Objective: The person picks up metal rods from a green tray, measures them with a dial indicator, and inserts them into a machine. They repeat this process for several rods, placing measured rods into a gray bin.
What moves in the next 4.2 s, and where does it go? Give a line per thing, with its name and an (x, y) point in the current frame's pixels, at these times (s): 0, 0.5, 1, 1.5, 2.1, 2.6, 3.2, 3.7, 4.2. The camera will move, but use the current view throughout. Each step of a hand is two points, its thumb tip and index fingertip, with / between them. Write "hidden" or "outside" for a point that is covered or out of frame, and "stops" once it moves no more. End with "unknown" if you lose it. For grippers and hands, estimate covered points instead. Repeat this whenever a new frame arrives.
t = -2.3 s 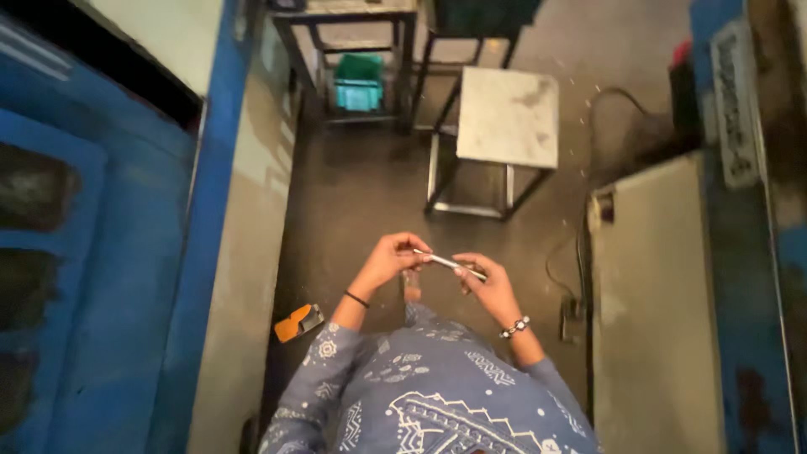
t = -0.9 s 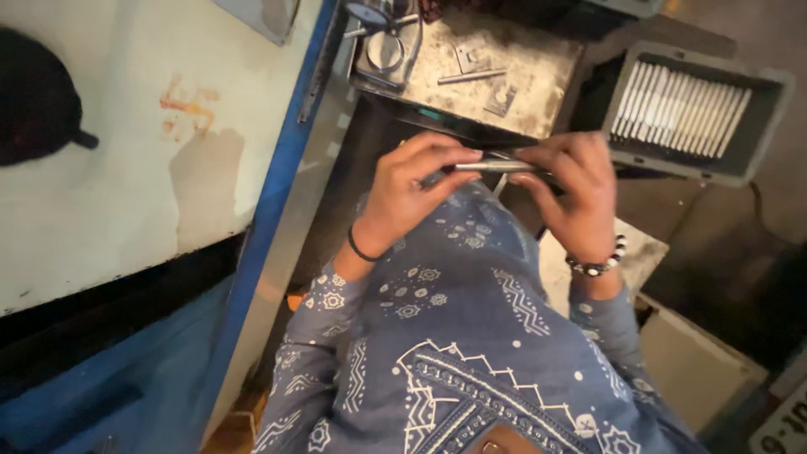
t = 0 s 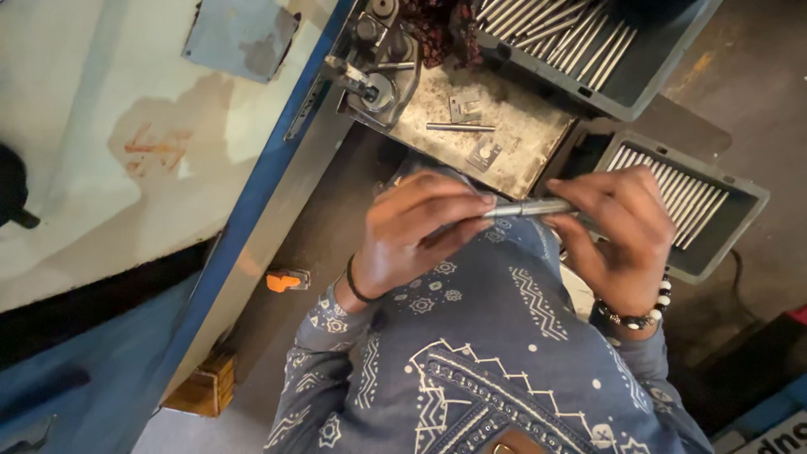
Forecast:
grooved steel rod: (527, 208) (550, 227) (537, 179) (557, 198) (552, 152) (569, 165) (504, 131) (489, 138) (512, 134)
grooved steel rod: (460, 127) (460, 127) (460, 127) (460, 127) (460, 127) (460, 127) (458, 116) (464, 123) (482, 118)
flat metal snap gauge: (484, 154) (484, 154) (484, 154) (484, 154) (484, 154) (485, 146) (458, 148) (431, 127) (464, 105)
left hand: (490, 223)/(488, 201) (507, 238)/(506, 213) (502, 200)/(512, 179) (529, 211)/(529, 184) (486, 147)/(484, 138) (475, 163)/(486, 139) (461, 140)/(455, 132) (437, 129)/(430, 113) (460, 115)/(458, 103)
right hand: (539, 217)/(554, 181) (574, 210)/(603, 206) (532, 200)/(546, 162) (550, 207)/(588, 178) (570, 155)/(600, 150) (553, 152)/(556, 168) (476, 119)/(465, 94) (465, 135)/(454, 125) (484, 126)/(484, 132)

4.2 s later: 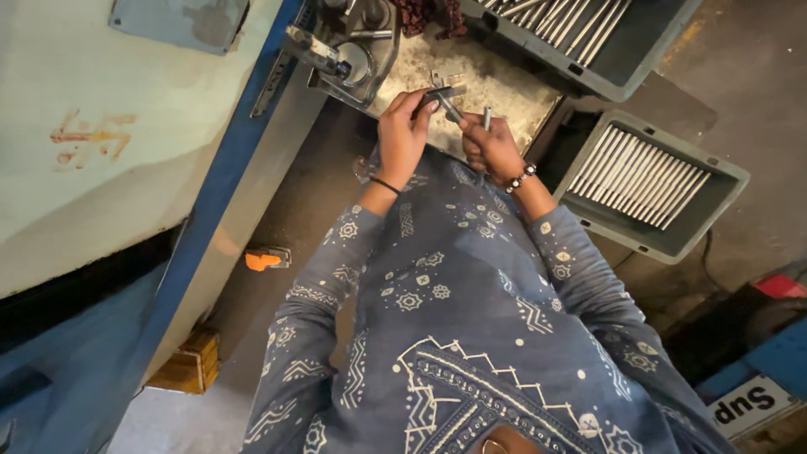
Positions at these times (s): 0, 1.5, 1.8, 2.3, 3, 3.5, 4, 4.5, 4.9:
grooved steel rod: (487, 129) (521, 153) (522, 155) (533, 135) (523, 143) (519, 154) (485, 146) (339, 175) (276, 211)
grooved steel rod: (454, 112) (520, 105) (519, 97) (522, 96) (513, 94) (540, 84) (511, 81) (315, 172) (231, 170)
flat metal snap gauge: (435, 96) (432, 62) hidden hidden hidden hidden hidden hidden hidden
flat metal snap gauge: (449, 82) (449, 82) (452, 77) (468, 95) (491, 94) (446, 82) (448, 93) stops
left hand: (431, 106)/(430, 93) (449, 73)/(460, 37) (445, 77)/(456, 32) (477, 73)/(492, 70) (496, 72)/(515, 73) (455, 52)/(469, 53) (475, 107)/(471, 87) (361, 177)/(361, 185) (294, 209)/(298, 218)
right hand: (457, 119)/(457, 126) (507, 114)/(499, 107) (508, 102)/(499, 103) (502, 95)/(500, 94) (506, 98)/(489, 115) (525, 84)/(507, 96) (482, 89)/(493, 83) (382, 110)/(383, 98) (309, 72)/(308, 39)

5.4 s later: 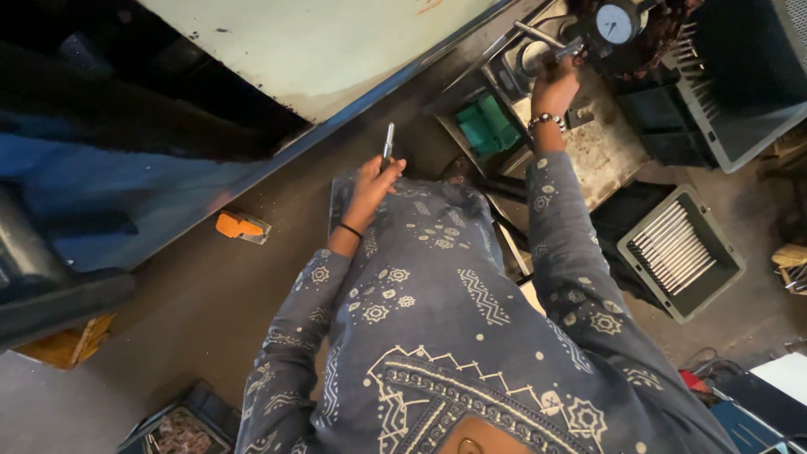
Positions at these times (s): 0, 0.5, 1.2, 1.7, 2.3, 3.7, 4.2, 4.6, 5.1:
grooved steel rod: (387, 149) (376, 146) (426, 155) (538, 155) (561, 160) (507, 265) (561, 214) (576, 112) (505, 74)
grooved steel rod: (562, 53) (562, 46) (597, 187) (688, 234) hidden hidden hidden hidden hidden
blue sliding machine door: (101, 208) (101, 208) (101, 208) (101, 208) (101, 208) (101, 208) outside outside outside
left hand: (411, 151)/(405, 162) (402, 146)/(395, 158) (445, 158)/(444, 165) (546, 148)/(544, 157) (562, 172)/(560, 152) (399, 305)/(395, 300) (2, 154)/(6, 125) outside/(22, 164) (93, 126)/(107, 129)
right hand: (533, 35)/(551, 24) (541, 24)/(551, 14) (596, 159)/(592, 163) (695, 224)/(704, 227) (604, 172)/(597, 152) (530, 261)/(554, 254) (542, 218)/(543, 208) (566, 128)/(556, 122) (494, 101)/(480, 88)

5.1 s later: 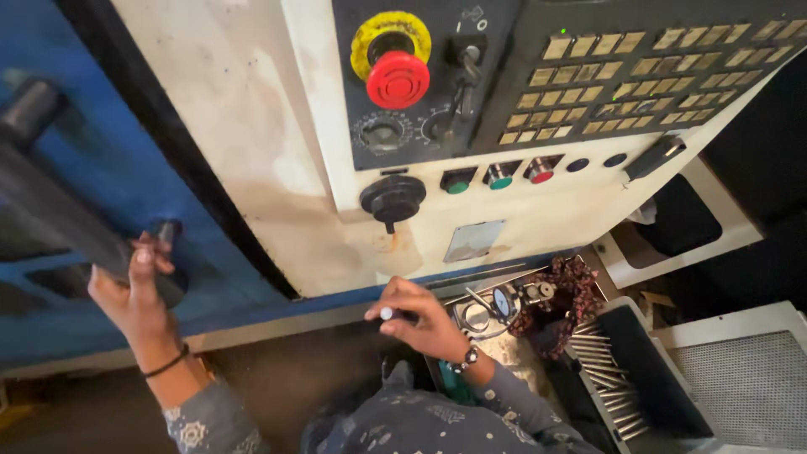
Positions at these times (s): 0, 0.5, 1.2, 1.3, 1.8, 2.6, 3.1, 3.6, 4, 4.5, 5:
grooved steel rod: (393, 314) (287, 322) (262, 277) (253, 280) (232, 263) (160, 256) (156, 252) (184, 261) (183, 259) (188, 264) (176, 266)
blue sliding machine door: (82, 214) (63, 205) (37, 194) (40, 192) (0, 198) outside outside outside outside outside (8, 196)
left hand: (145, 248)/(151, 253) (108, 270)/(149, 232) (197, 236)/(162, 193) (204, 238)/(185, 193) (172, 213)/(146, 200) (116, 200)/(97, 195) (111, 190)/(97, 192) (140, 202)/(126, 196) (144, 213)/(130, 201) (144, 214)/(130, 204) (131, 218)/(118, 207)
right hand: (382, 329)/(375, 316) (279, 290)/(254, 266) (239, 257)/(255, 216) (228, 260)/(247, 215) (216, 242)/(210, 216) (128, 237)/(100, 211) (117, 230)/(92, 201) (152, 235)/(133, 211) (154, 242)/(137, 219) (161, 244)/(147, 219) (147, 250)/(128, 222)

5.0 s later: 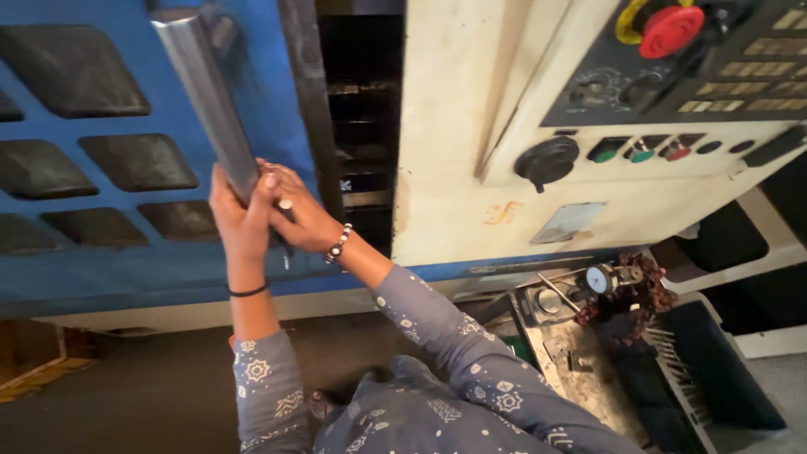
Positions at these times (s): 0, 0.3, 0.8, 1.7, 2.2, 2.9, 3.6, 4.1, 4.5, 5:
grooved steel rod: (286, 230) (267, 236) (256, 241) (319, 245) (330, 247) (327, 248) stops
blue sliding machine door: (113, 158) (152, 161) (181, 176) (214, 165) (197, 165) (207, 175) stops
left hand: (269, 176)/(255, 165) (250, 181)/(232, 167) (235, 181)/(222, 176) (309, 192)/(290, 178) (324, 195)/(303, 178) (320, 196)/(298, 179) stops
right hand: (263, 212)/(250, 183) (242, 220)/(229, 187) (231, 230)/(218, 193) (297, 229)/(288, 195) (314, 230)/(311, 182) (306, 229)/(300, 186) stops

